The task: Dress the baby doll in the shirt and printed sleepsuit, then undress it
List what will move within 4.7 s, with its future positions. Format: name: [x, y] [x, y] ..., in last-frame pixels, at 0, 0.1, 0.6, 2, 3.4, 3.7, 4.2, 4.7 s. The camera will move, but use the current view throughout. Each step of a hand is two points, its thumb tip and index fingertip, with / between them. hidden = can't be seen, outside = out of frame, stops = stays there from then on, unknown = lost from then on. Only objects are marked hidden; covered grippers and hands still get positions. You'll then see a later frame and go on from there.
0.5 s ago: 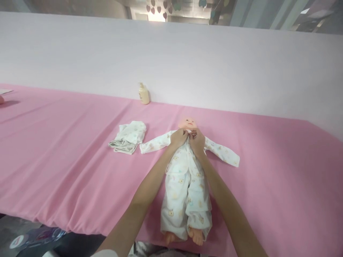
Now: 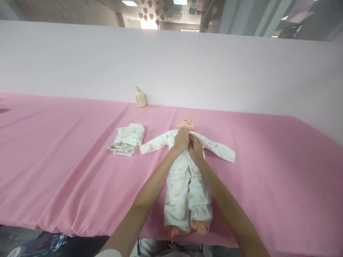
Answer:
white printed baby shirt: [186, 147] [187, 148] [187, 147] [187, 148] [187, 148] [187, 148] [191, 147] [204, 155]
left hand: [187, 133]/[188, 133] [187, 133]/[189, 133] [187, 140]/[188, 134] [185, 151]/[190, 142] [190, 144]/[194, 140] [175, 140]/[182, 133] [171, 144]/[173, 135] [187, 158]/[183, 143]
right hand: [190, 141]/[188, 135] [190, 142]/[188, 135] [190, 142]/[189, 141] [191, 152]/[189, 152] [193, 147]/[196, 149] [206, 147]/[204, 144] [189, 149]/[190, 140] [188, 156]/[193, 147]

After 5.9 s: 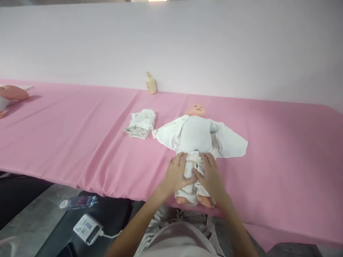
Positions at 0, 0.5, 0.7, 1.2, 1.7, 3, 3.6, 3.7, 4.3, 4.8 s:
white printed baby pants: [193, 173] [196, 179] [197, 184] [195, 213] outside outside outside hidden hidden outside
left hand: [196, 178]/[189, 155] [198, 195]/[194, 179] [193, 202]/[191, 179] [187, 215]/[186, 223] outside outside outside outside unknown
right hand: [196, 167]/[200, 155] [200, 189]/[203, 175] [200, 199]/[205, 178] [203, 219]/[200, 224] outside outside outside outside outside outside

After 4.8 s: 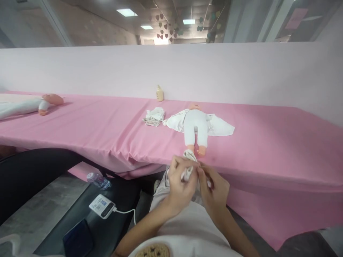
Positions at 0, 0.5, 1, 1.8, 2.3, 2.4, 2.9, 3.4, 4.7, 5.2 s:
white printed baby pants: [190, 168] [193, 165] [197, 168] [203, 180] [203, 190] [203, 191] [204, 162] [184, 181] [214, 147] [182, 178]
left hand: [194, 167]/[197, 165] [194, 179]/[196, 173] [196, 183]/[199, 174] [196, 188]/[201, 183] [192, 192]/[196, 186] [193, 191]/[195, 180] [194, 178]/[190, 184] [182, 168]/[192, 177] [201, 199]/[200, 188] [175, 168]/[186, 166]
right hand: [201, 170]/[197, 168] [203, 166]/[200, 163] [206, 174]/[205, 164] [209, 185]/[209, 184] [205, 190]/[203, 183] [204, 190]/[202, 182] [212, 144]/[214, 140] [194, 195]/[187, 186] [227, 126]/[227, 115] [200, 224]/[189, 204]

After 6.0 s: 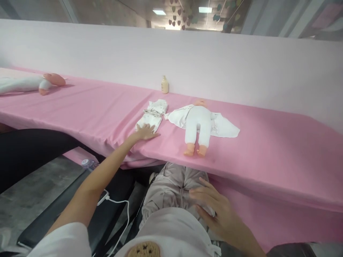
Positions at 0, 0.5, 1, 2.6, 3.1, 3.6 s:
white printed baby shirt: [215, 124] [212, 121] [208, 121] [218, 121] stops
left hand: [159, 132]/[154, 125] [186, 115]/[184, 109] [183, 114]/[178, 108] [200, 119]/[198, 115] [203, 122]/[197, 116] [195, 118]/[189, 109]
right hand: [199, 205]/[190, 198] [187, 114]/[187, 112] [189, 114]/[190, 110] [198, 115]/[203, 111] [212, 119]/[212, 117] [213, 123]/[211, 124]

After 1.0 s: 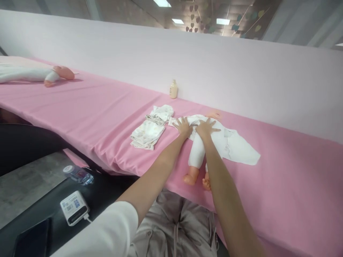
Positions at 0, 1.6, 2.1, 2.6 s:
baby doll with white cloth body: [204, 136] [212, 134] [214, 139] [210, 134]
white printed baby shirt: [224, 142] [243, 149] stops
left hand: [190, 125]/[186, 117] [212, 137]/[209, 130] [216, 142]/[208, 130] [206, 134]/[200, 122]
right hand: [198, 126]/[200, 121] [210, 130]/[216, 125] [227, 138]/[227, 134] [227, 142]/[223, 141]

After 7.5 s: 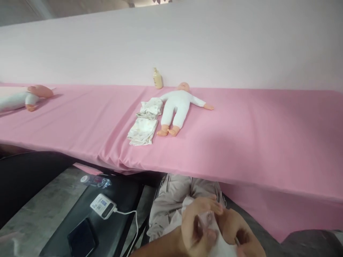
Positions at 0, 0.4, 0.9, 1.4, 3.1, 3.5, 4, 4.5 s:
white printed baby shirt: [206, 232] outside [186, 234] [191, 217] outside [189, 214] [192, 214] [172, 204]
left hand: [230, 235]/[235, 222] outside/[187, 248] [162, 206]/[166, 203] [160, 194]/[161, 186] outside [177, 195]/[164, 191] [179, 189]/[170, 197] [173, 197]/[171, 178]
right hand: outside/[226, 247] outside [220, 213]/[223, 223] [222, 199]/[209, 197] [227, 250]/[212, 246] [198, 198]/[209, 203] [200, 184]/[202, 193] [179, 194]/[177, 186]

